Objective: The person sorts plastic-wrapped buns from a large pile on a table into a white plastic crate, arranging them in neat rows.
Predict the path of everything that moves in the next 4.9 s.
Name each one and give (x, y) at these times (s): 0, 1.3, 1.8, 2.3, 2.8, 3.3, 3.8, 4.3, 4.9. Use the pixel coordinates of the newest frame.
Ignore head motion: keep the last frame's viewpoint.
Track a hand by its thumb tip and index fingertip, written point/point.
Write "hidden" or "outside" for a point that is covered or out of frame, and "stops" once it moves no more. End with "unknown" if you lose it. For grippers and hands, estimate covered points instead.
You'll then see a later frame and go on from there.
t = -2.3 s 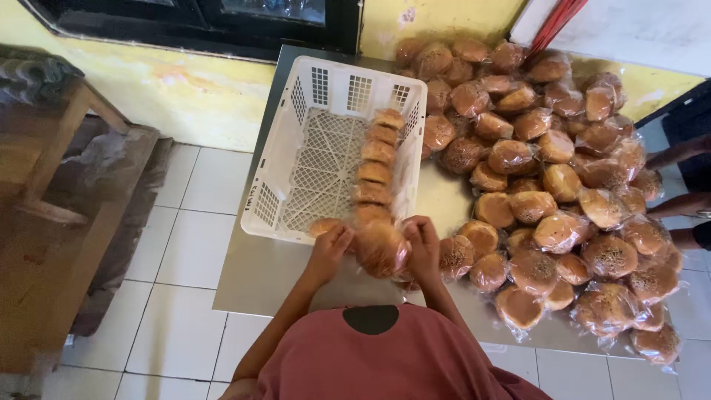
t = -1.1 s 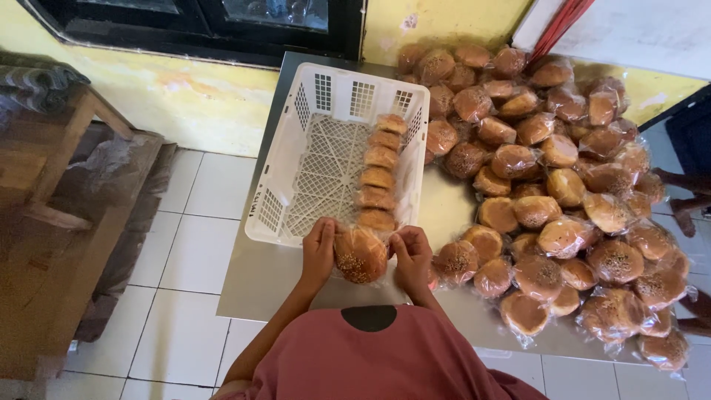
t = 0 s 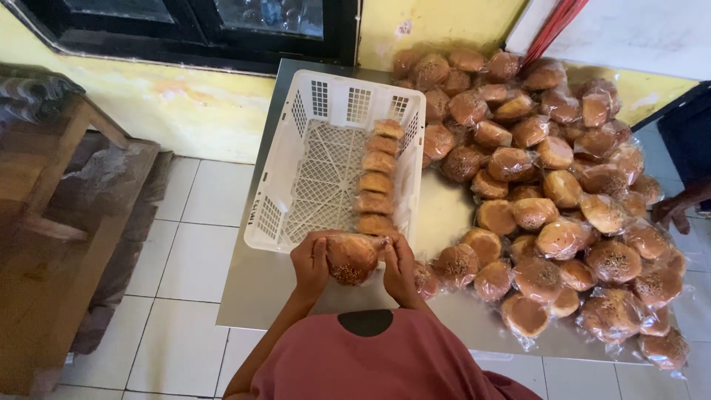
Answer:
plastic-wrapped sesame bun: (351, 258) (354, 264) (365, 262) (380, 256) (407, 254) (410, 249) (387, 254) (358, 240) (344, 242)
left hand: (322, 236)/(333, 233) (322, 241)/(331, 242) (328, 240)/(334, 238) (348, 240)/(357, 242) (372, 251)/(370, 250) (380, 258)/(377, 268) (385, 266)/(368, 234) (351, 248)/(336, 219) (342, 251)/(321, 224)
right hand: (388, 244)/(381, 247) (390, 246)/(395, 239) (395, 240)/(373, 238) (417, 236)/(394, 230) (444, 238)/(420, 251) (445, 227)/(438, 249) (420, 231)/(408, 241) (386, 236)/(380, 255) (373, 235)/(374, 253)

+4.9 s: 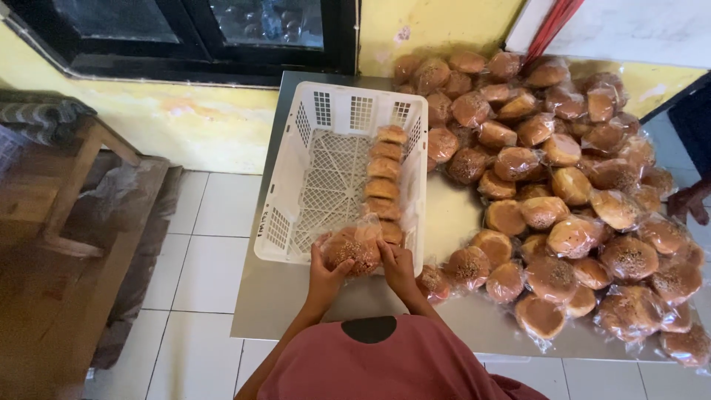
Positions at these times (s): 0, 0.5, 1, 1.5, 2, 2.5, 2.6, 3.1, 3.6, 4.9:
plastic-wrapped sesame bun: (352, 250) (362, 242) (338, 228) (326, 219) (329, 225) (331, 224) (331, 223) (333, 225) (338, 227) (340, 227)
left hand: (351, 260)/(329, 233) (371, 271)/(339, 224) (349, 243)/(326, 208) (333, 224)/(311, 202) (334, 220)/(322, 217) (340, 231)/(321, 205) (340, 226)/(330, 210) (338, 224)/(330, 212) (337, 230)/(327, 210) (371, 239)/(360, 227)
right hand: (381, 242)/(383, 260) (383, 236)/(379, 248) (362, 235)/(356, 222) (334, 243)/(334, 204) (336, 236)/(334, 215) (346, 227)/(343, 221) (347, 228)/(346, 221) (351, 233)/(355, 231) (352, 200)/(357, 197) (475, 230)/(503, 225)

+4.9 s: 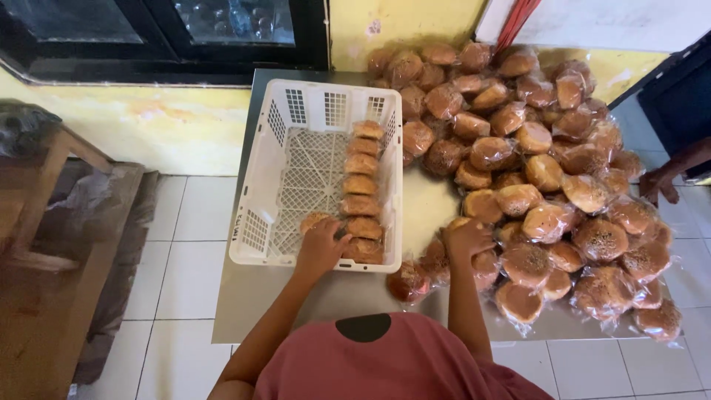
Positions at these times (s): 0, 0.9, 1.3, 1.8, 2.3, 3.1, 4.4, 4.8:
plastic-wrapped sesame bun: (463, 232) (422, 237) (421, 235) (421, 235) (412, 231) (397, 238) (366, 243) (384, 269)
left hand: (349, 237)/(338, 225) (400, 242)/(396, 223) (405, 261)/(395, 228) (399, 257)/(394, 225) (383, 243)/(380, 218) (365, 239)/(364, 221) (321, 227)/(315, 208) (362, 243)/(356, 223)
right hand: (454, 222)/(482, 216) (451, 249)/(427, 210) (451, 219)/(433, 212) (452, 221)/(447, 217) (453, 223)/(445, 224) (437, 236)/(430, 239) (412, 251)/(409, 253) (410, 251)/(402, 243)

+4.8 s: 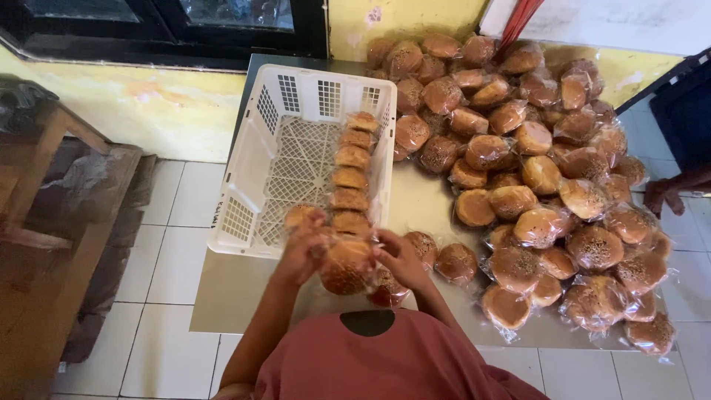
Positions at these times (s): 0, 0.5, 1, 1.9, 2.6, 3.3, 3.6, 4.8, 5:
plastic-wrapped sesame bun: (347, 264) (346, 264) (354, 261) (371, 255) (356, 256) (341, 266) (341, 261) (329, 246) (327, 243)
left hand: (325, 238)/(322, 216) (319, 229)/(320, 215) (325, 226)/(324, 210) (336, 232)/(352, 221) (328, 234)/(339, 231) (309, 236)/(321, 238) (304, 233)/(311, 236) (292, 246)/(302, 242) (293, 249)/(297, 243)
right hand: (374, 248)/(367, 239) (374, 242)/(367, 240) (393, 231)/(387, 232) (407, 228)/(402, 232) (385, 243)/(379, 238) (372, 245)/(367, 258) (377, 246)/(369, 259) (370, 242)/(358, 253) (368, 239)/(355, 253)

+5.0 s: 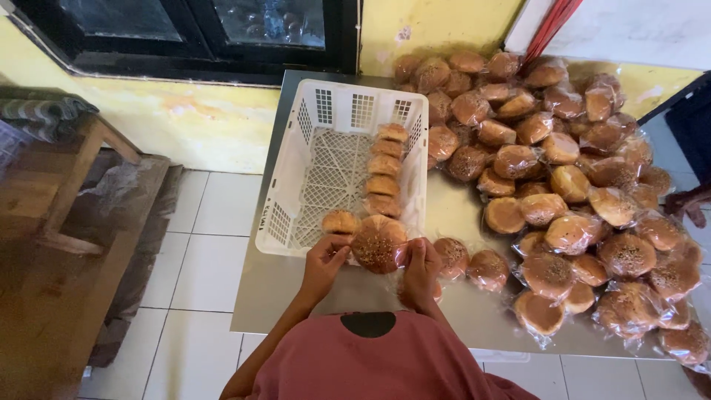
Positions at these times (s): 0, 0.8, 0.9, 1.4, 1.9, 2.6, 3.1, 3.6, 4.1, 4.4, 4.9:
plastic-wrapped sesame bun: (379, 243) (384, 244) (383, 245) (381, 244) (375, 245) (347, 205) (338, 196) (333, 201) (336, 203) (335, 207) (327, 204)
left hand: (346, 248)/(348, 243) (354, 259)/(348, 256) (353, 260)/(347, 256) (348, 258)/(350, 244) (341, 266)/(338, 246) (332, 219)/(321, 195) (326, 190)/(323, 189) (327, 199)/(321, 201) (331, 199)/(317, 196) (333, 203)/(323, 208) (323, 201)/(313, 195)
right hand: (420, 240)/(406, 253) (426, 235)/(415, 252) (426, 235)/(416, 251) (423, 234)/(412, 251) (415, 238)/(404, 255) (365, 236)/(381, 205) (349, 213)/(348, 181) (327, 211)/(325, 181) (348, 211)/(339, 192) (349, 223)/(339, 192) (327, 206)/(326, 198)

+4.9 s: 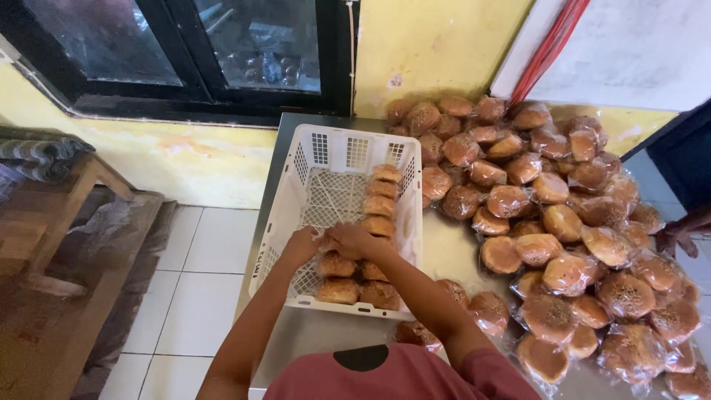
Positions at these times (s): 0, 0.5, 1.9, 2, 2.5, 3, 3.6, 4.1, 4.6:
plastic-wrapped sesame bun: (452, 294) (452, 294) (449, 283) (450, 285) (465, 262) (382, 273) (374, 297) (375, 294) (377, 286)
left hand: (324, 238)/(313, 231) (323, 243)/(313, 227) (385, 310)/(381, 281) (387, 309)/(382, 278) (395, 289)/(394, 265) (365, 262)/(369, 257) (350, 273)/(360, 268) (329, 254)/(343, 262) (360, 269)/(363, 266)
right hand: (329, 243)/(327, 234) (342, 229)/(339, 212) (428, 283)/(465, 268) (435, 282)/(471, 269) (451, 266)/(489, 256) (367, 295)/(404, 265) (399, 273)/(395, 276) (412, 274)/(404, 282) (416, 270)/(408, 277)

